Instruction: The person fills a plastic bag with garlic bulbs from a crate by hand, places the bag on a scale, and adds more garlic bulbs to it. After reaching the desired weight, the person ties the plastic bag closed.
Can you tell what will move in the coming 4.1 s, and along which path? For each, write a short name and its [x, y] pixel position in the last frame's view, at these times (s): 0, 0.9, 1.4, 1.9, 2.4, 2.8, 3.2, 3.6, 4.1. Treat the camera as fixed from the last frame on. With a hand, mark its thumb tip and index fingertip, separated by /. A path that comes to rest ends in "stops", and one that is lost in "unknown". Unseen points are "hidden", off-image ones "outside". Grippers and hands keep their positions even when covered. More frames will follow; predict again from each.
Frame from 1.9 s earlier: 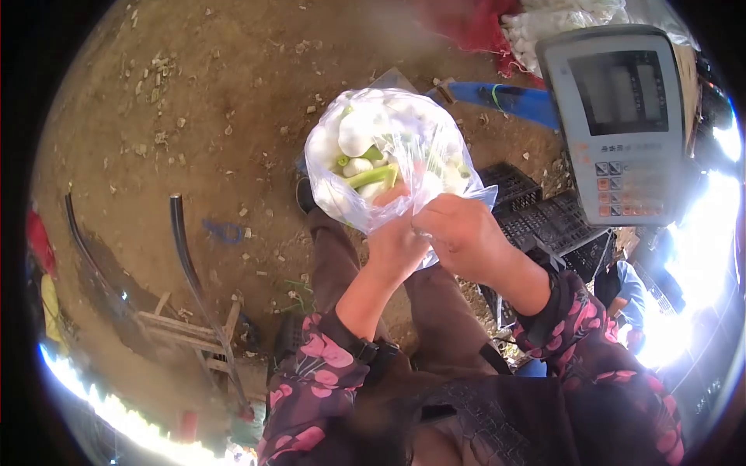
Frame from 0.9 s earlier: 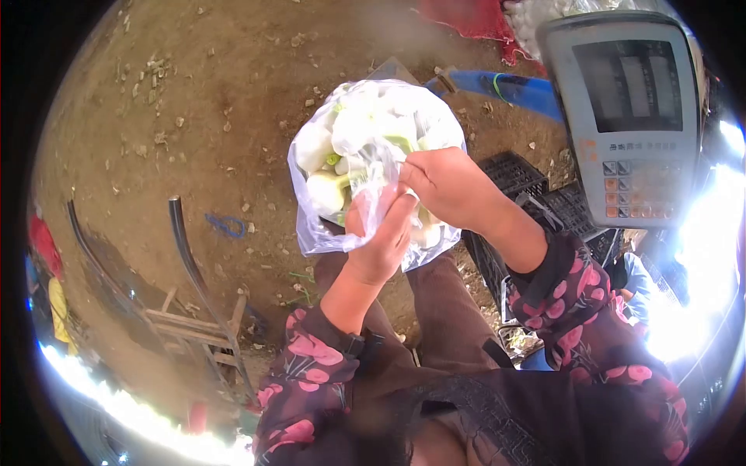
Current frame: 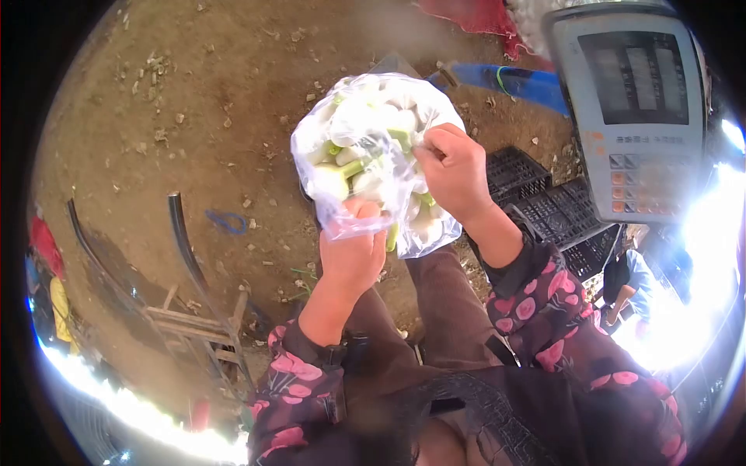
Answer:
clear plastic bag of garlic bulbs: [377, 154] [386, 148] [386, 151] [386, 144] [383, 140] [383, 141] [384, 144] [405, 147] [441, 151]
left hand: [383, 218]/[380, 216] [404, 193]/[410, 178] [400, 186]/[399, 181] [401, 193]/[400, 194] [391, 186]/[381, 171] [383, 186]/[375, 167] [388, 191]/[391, 187] [313, 223]/[288, 200] [320, 266]/[327, 278]
right hand: [423, 152]/[431, 154] [423, 198]/[425, 192] [417, 193]/[417, 188] [416, 182]/[409, 171] [412, 171]/[402, 169] [412, 169]/[407, 166] [419, 165]/[422, 155] [436, 242]/[431, 221] [477, 297]/[481, 285]

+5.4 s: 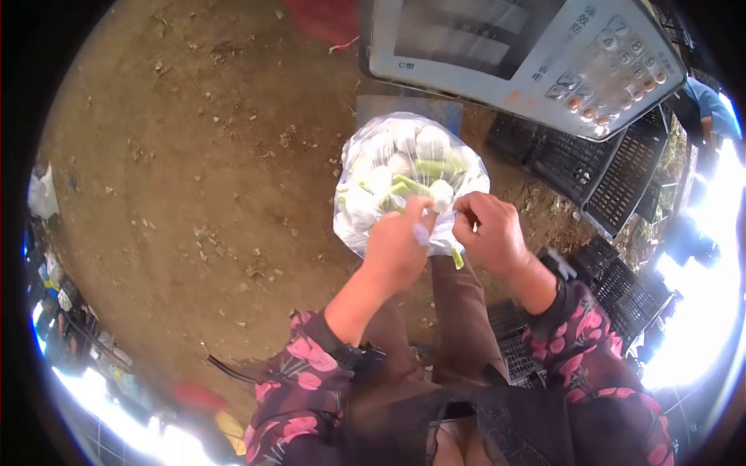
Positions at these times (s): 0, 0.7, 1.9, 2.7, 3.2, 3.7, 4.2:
left hand: [432, 219]/[423, 222] [428, 242]/[423, 245] [430, 241]/[424, 236] [422, 229]/[421, 227] [424, 244]/[417, 242] [416, 224]/[420, 218] [409, 228]/[403, 230]
right hand: [457, 220]/[458, 214] [422, 223]/[440, 234] [436, 248]/[436, 241] [439, 225]/[436, 218] [441, 229]/[438, 225] [435, 221]/[432, 218] [424, 222]/[423, 218]

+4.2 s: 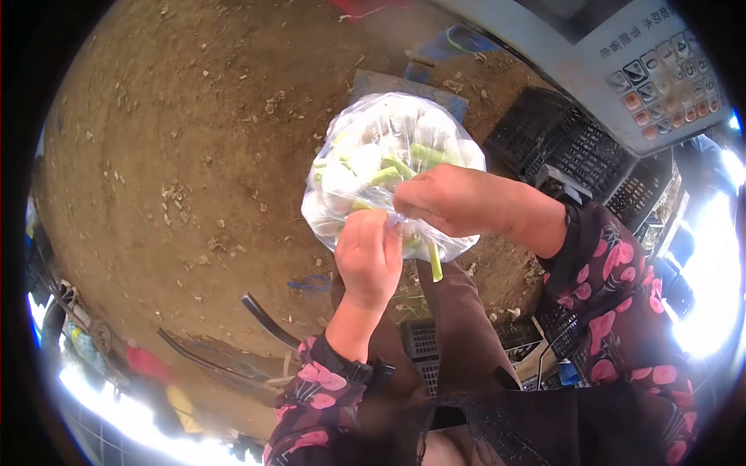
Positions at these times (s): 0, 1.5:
clear plastic bag of garlic bulbs: [393, 175] [349, 139]
left hand: [393, 219]/[386, 220] [122, 285]/[132, 270]
right hand: [414, 214]/[413, 209] [349, 225]/[365, 234]

